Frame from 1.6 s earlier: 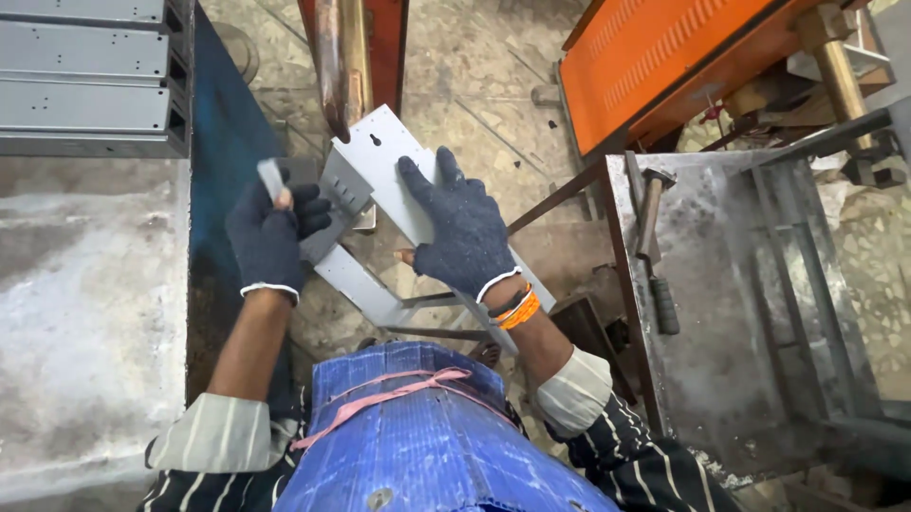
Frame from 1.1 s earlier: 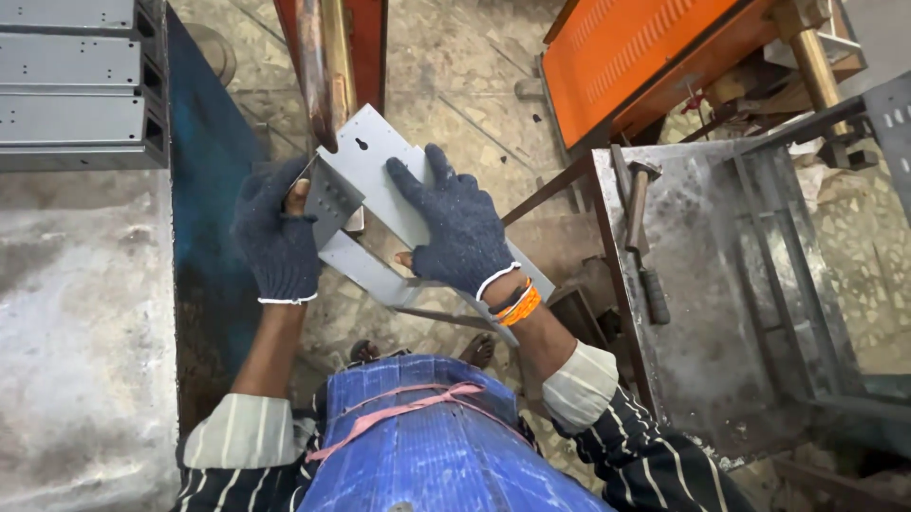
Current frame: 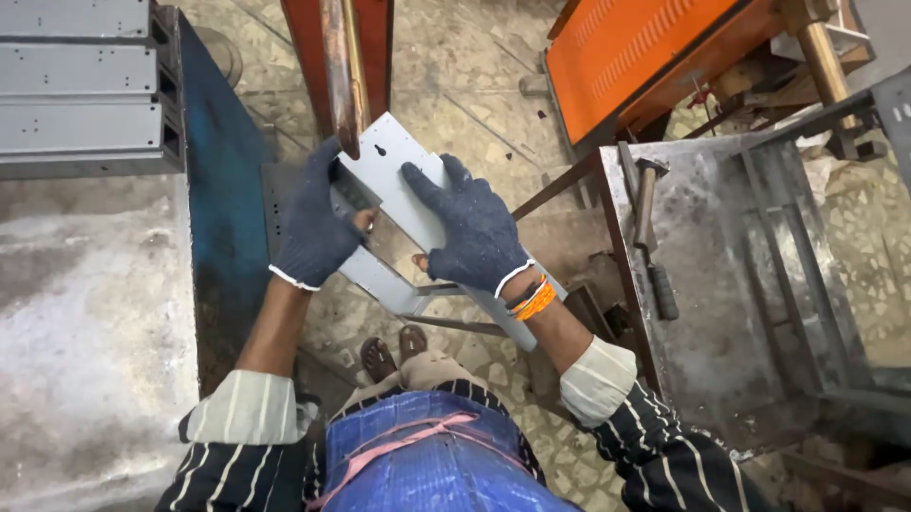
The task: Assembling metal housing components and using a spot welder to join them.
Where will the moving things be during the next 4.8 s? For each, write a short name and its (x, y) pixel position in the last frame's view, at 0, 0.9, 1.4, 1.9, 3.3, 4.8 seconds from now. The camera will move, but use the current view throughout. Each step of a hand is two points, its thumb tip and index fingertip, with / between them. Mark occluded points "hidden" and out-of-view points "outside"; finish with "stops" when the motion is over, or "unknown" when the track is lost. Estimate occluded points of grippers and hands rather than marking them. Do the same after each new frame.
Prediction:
grey sheet-metal housing frame: (427, 235) (441, 243) (444, 245) (445, 246) (432, 235) (455, 215)
left hand: (375, 207)/(341, 144) (394, 181)/(347, 154) (391, 184)/(348, 163) (394, 185)/(349, 161) (384, 174)/(341, 147) (402, 205)/(342, 161)
right hand: (424, 264)/(407, 167) (431, 270)/(413, 174) (435, 266)/(415, 175) (430, 269)/(416, 179) (414, 255)/(401, 161) (449, 238)/(415, 165)

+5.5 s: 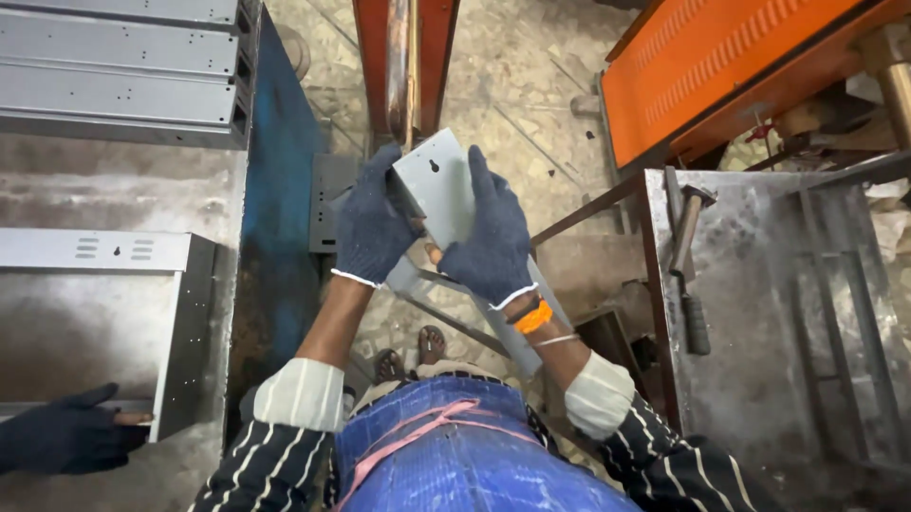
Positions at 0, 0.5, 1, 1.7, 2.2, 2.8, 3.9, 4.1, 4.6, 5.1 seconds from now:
grey sheet-metal housing frame: (463, 242) (510, 266) (493, 254) (369, 259) (348, 245) (318, 342) (372, 250) (381, 259) (381, 269) (384, 272)
small flat metal strip: hidden (401, 219) (345, 191) (476, 197) (398, 218) (318, 241) (383, 143) (389, 163) (441, 168) (492, 172)
left hand: (423, 212)/(394, 154) (399, 255)/(393, 230) (323, 201)/(334, 222) (461, 227)/(454, 223) (208, 224)/(197, 214) (287, 246)/(296, 270) (355, 138)/(366, 170) (359, 159)/(370, 187) (393, 234)/(376, 171) (408, 195)/(391, 146)
right hand: (430, 244)/(481, 143) (480, 275)/(515, 167) (575, 328)/(666, 191) (457, 314)/(462, 274) (441, 290)/(464, 271) (413, 337)/(417, 304) (431, 222)/(473, 145) (438, 227)/(485, 150) (481, 243)/(483, 232) (497, 185)/(501, 173)

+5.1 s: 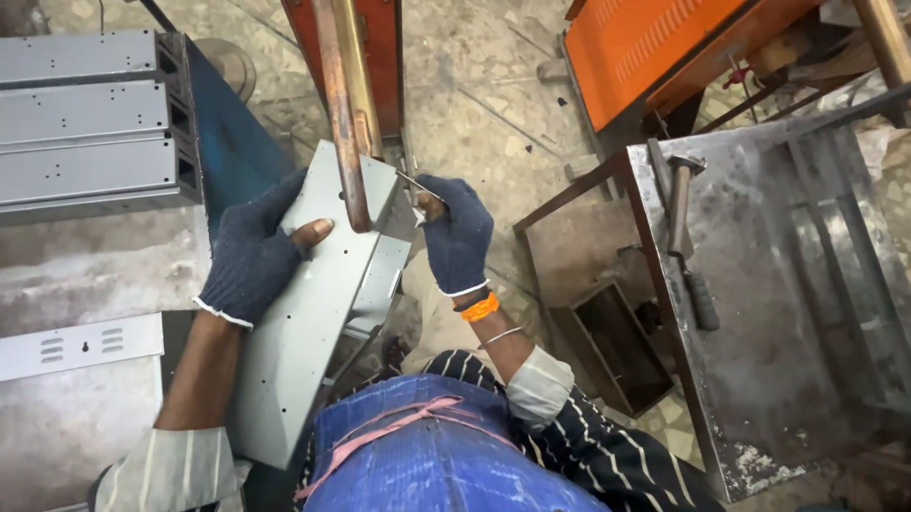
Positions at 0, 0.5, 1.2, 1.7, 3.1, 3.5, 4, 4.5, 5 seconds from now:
grey sheet-metal housing frame: (320, 306) (327, 305) (331, 290) (325, 296) (327, 311) (329, 304) (322, 293) (270, 279) (270, 289)
left hand: (328, 223)/(305, 174) (345, 225)/(327, 175) (339, 200)/(328, 159) (336, 205)/(331, 166) (336, 227)/(327, 184) (335, 222)/(330, 180) (332, 204)/(328, 179) (313, 186)/(275, 159) (281, 177)/(284, 194)
right hand: (422, 194)/(422, 181) (421, 176)/(411, 165) (410, 170)/(395, 146) (410, 173)/(399, 153) (373, 240)/(405, 180) (378, 229)/(408, 172) (393, 227)/(408, 171) (381, 267)/(395, 199) (401, 249)/(395, 189)

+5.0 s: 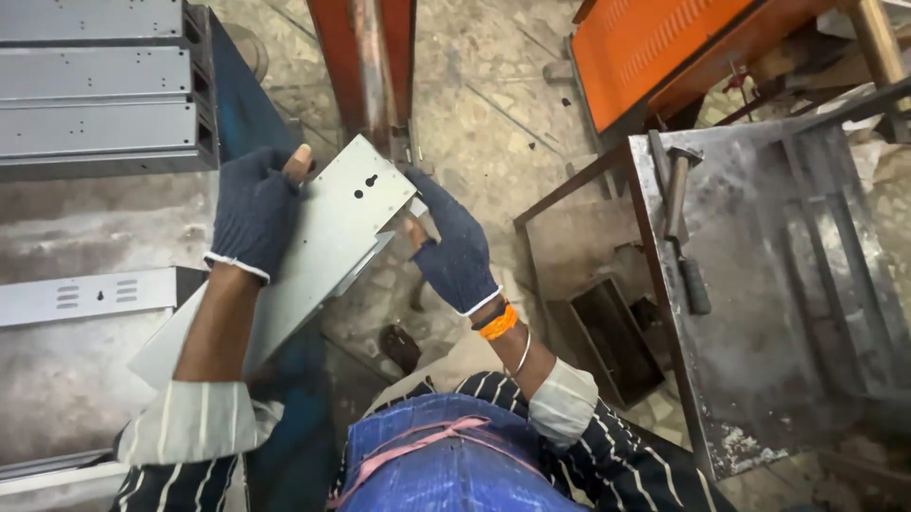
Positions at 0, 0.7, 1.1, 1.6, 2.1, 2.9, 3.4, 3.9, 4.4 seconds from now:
grey sheet-metal housing frame: (292, 263) (386, 385) (465, 378) (690, 432) outside outside (874, 257) stops
grey sheet-metal housing frame: (83, 367) (83, 367) (83, 367) (83, 367) (83, 367) (83, 367) (83, 367) (83, 367) (116, 385)
small flat metal strip: hidden (454, 261) (534, 267) (543, 191) (605, 253) (696, 288) (613, 278) (420, 262) hidden
left hand: (309, 154)/(308, 173) (449, 279)/(432, 231) (540, 302)/(525, 311) (572, 227)/(557, 240) (621, 270)/(610, 278) (702, 306)/(684, 328) (619, 295)/(621, 292) (334, 303)/(324, 294) (230, 347)/(210, 357)
right hand: (419, 231)/(418, 172) (492, 265)/(488, 253) (591, 408)/(569, 376) (674, 424)/(713, 412) (891, 324)/outside (906, 236)/outside (821, 217)/(854, 214) (429, 268)/(430, 261) (444, 286)/(444, 280)

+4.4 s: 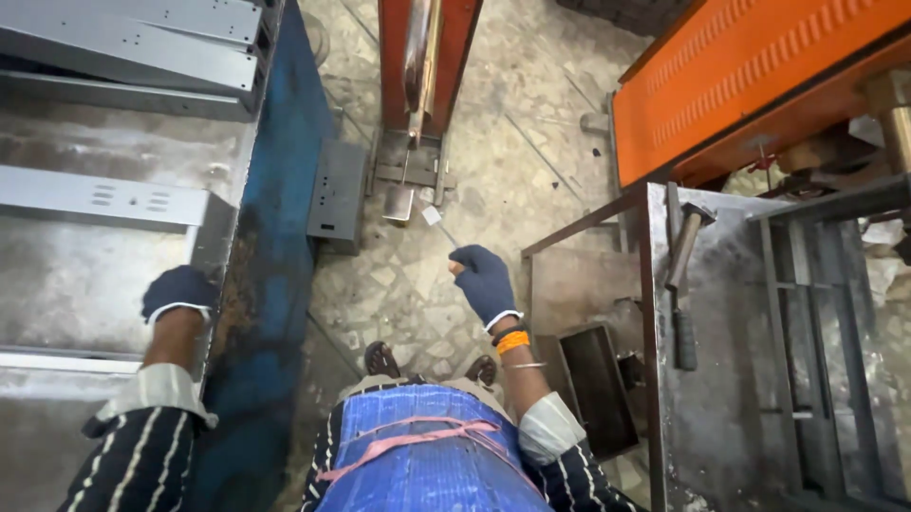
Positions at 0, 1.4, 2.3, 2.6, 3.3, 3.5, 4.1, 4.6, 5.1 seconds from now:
grey sheet-metal housing frame: (102, 277) (863, 372) (594, 170) (511, 176) (515, 175) (506, 165) (378, 112) (323, 30) outside
small flat metal strip: hidden (540, 303) (480, 271) hidden hidden hidden (375, 135) (353, 111) (368, 112)
left hand: (223, 278)/(199, 283) (547, 312)/(543, 333) (477, 283)/(473, 296) (382, 175)/(387, 152) (417, 193)/(395, 140) (414, 190)/(392, 141) (361, 145)/(372, 130) (369, 116)/(369, 110) (374, 116)/(380, 96)
right hand: (452, 267)/(453, 261) (559, 271)/(529, 260) (446, 241)/(488, 146) (461, 240)/(483, 142) (447, 238)/(465, 150) (444, 235)/(464, 147) (441, 241)/(466, 150) (433, 235)/(462, 147) (430, 234)/(460, 146)

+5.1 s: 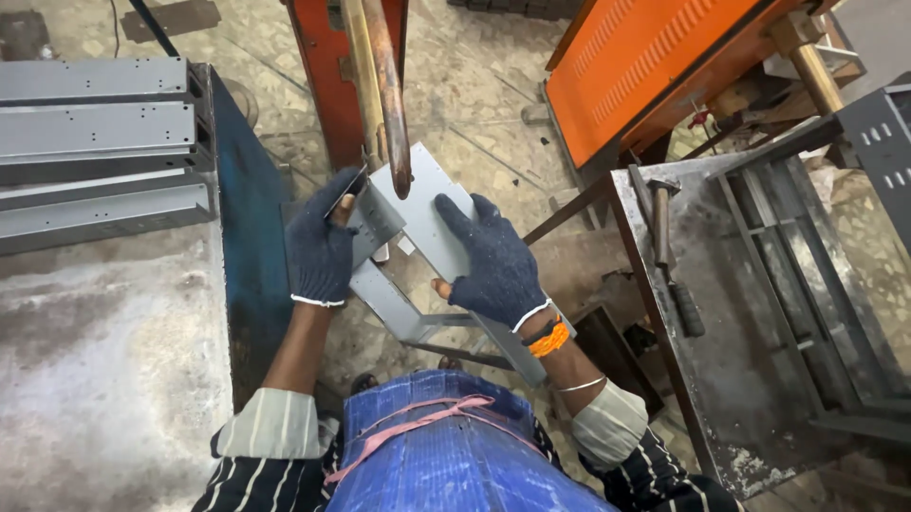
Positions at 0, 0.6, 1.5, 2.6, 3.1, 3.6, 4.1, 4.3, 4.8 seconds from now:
grey sheet-metal housing frame: (441, 263) (440, 264) (445, 267) (457, 270) (461, 277) (470, 292) stops
left hand: (352, 194)/(351, 173) (352, 199)/(356, 179) (368, 168)/(373, 158) (405, 201)/(362, 184) (411, 212)/(363, 191) (413, 225)/(370, 208) (411, 240)/(378, 213) (419, 239)/(383, 213) (423, 230)/(380, 209)
right hand: (438, 287)/(442, 198) (438, 288)/(441, 201) (438, 291)/(441, 203) (447, 292)/(436, 205) (449, 298)/(440, 214) (453, 312)/(448, 229) (440, 304)/(444, 211) (440, 301)/(437, 212) (440, 292)/(435, 206)

